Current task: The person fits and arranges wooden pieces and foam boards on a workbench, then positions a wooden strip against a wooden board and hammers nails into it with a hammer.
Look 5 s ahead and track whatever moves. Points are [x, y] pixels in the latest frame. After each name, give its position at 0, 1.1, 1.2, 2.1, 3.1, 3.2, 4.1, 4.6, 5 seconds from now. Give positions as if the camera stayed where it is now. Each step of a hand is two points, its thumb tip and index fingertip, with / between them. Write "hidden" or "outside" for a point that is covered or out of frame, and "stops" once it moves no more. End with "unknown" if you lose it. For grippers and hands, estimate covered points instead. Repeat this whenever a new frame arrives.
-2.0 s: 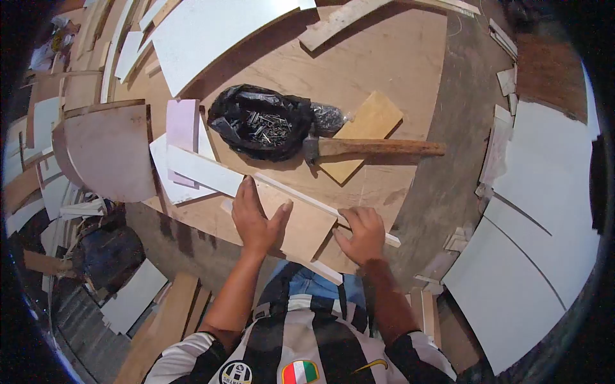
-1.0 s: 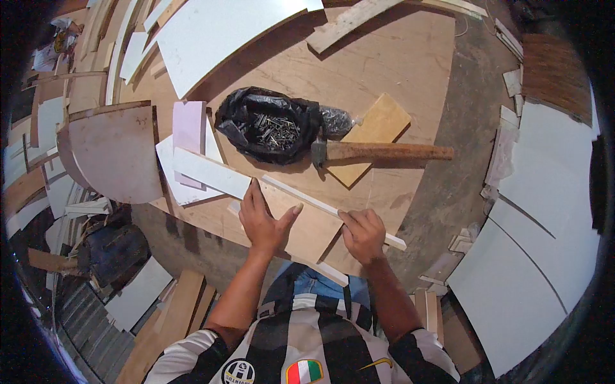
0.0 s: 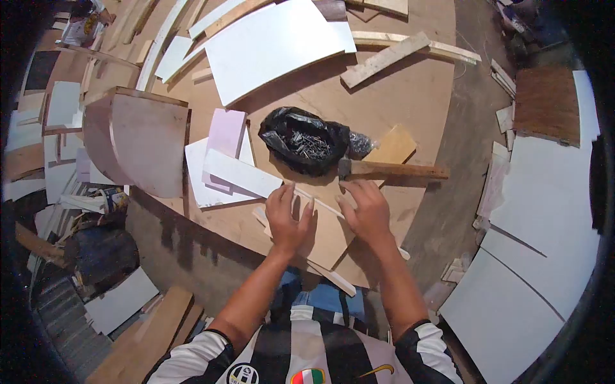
wooden-handled hammer: [391, 170] [391, 170] [391, 170] [392, 172] [353, 247] [344, 248] [335, 246] [347, 254] [338, 248]
small metal nail: hidden hidden [304, 137] [314, 210] stops
left hand: [311, 205]/[291, 184] [291, 146]/[287, 136] [293, 141]/[290, 135] [312, 215]/[312, 211] [315, 215]/[313, 212] [316, 216]/[314, 212] [314, 215]/[312, 212] [289, 208]/[280, 192] [289, 191]/[270, 174]
right hand: [342, 200]/[344, 184] [313, 133]/[315, 132] [309, 135]/[311, 136] [386, 179]/[391, 165] [350, 265]/[362, 243] [342, 267]/[353, 244] [333, 264]/[343, 242] [342, 271]/[355, 249] [334, 267]/[346, 245]

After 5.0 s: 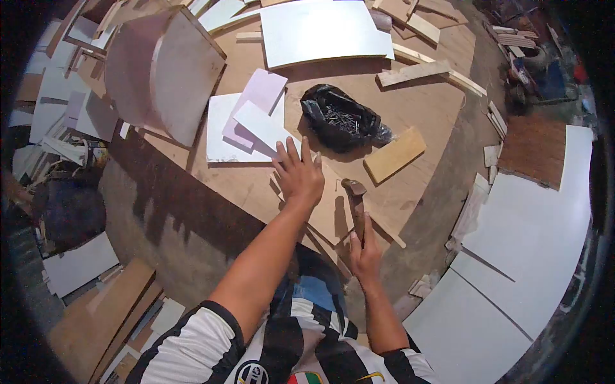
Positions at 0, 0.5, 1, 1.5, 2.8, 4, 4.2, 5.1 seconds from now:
wooden-handled hammer: [358, 216] [353, 213] [362, 224] [351, 213] [350, 217] [342, 213] [342, 213] [363, 212]
right hand: [354, 234]/[369, 213] [348, 229]/[362, 205] [352, 234]/[371, 214] [348, 230]/[360, 210] [342, 231]/[360, 213] [336, 228]/[353, 211] [335, 227]/[353, 209] [354, 225]/[371, 208]

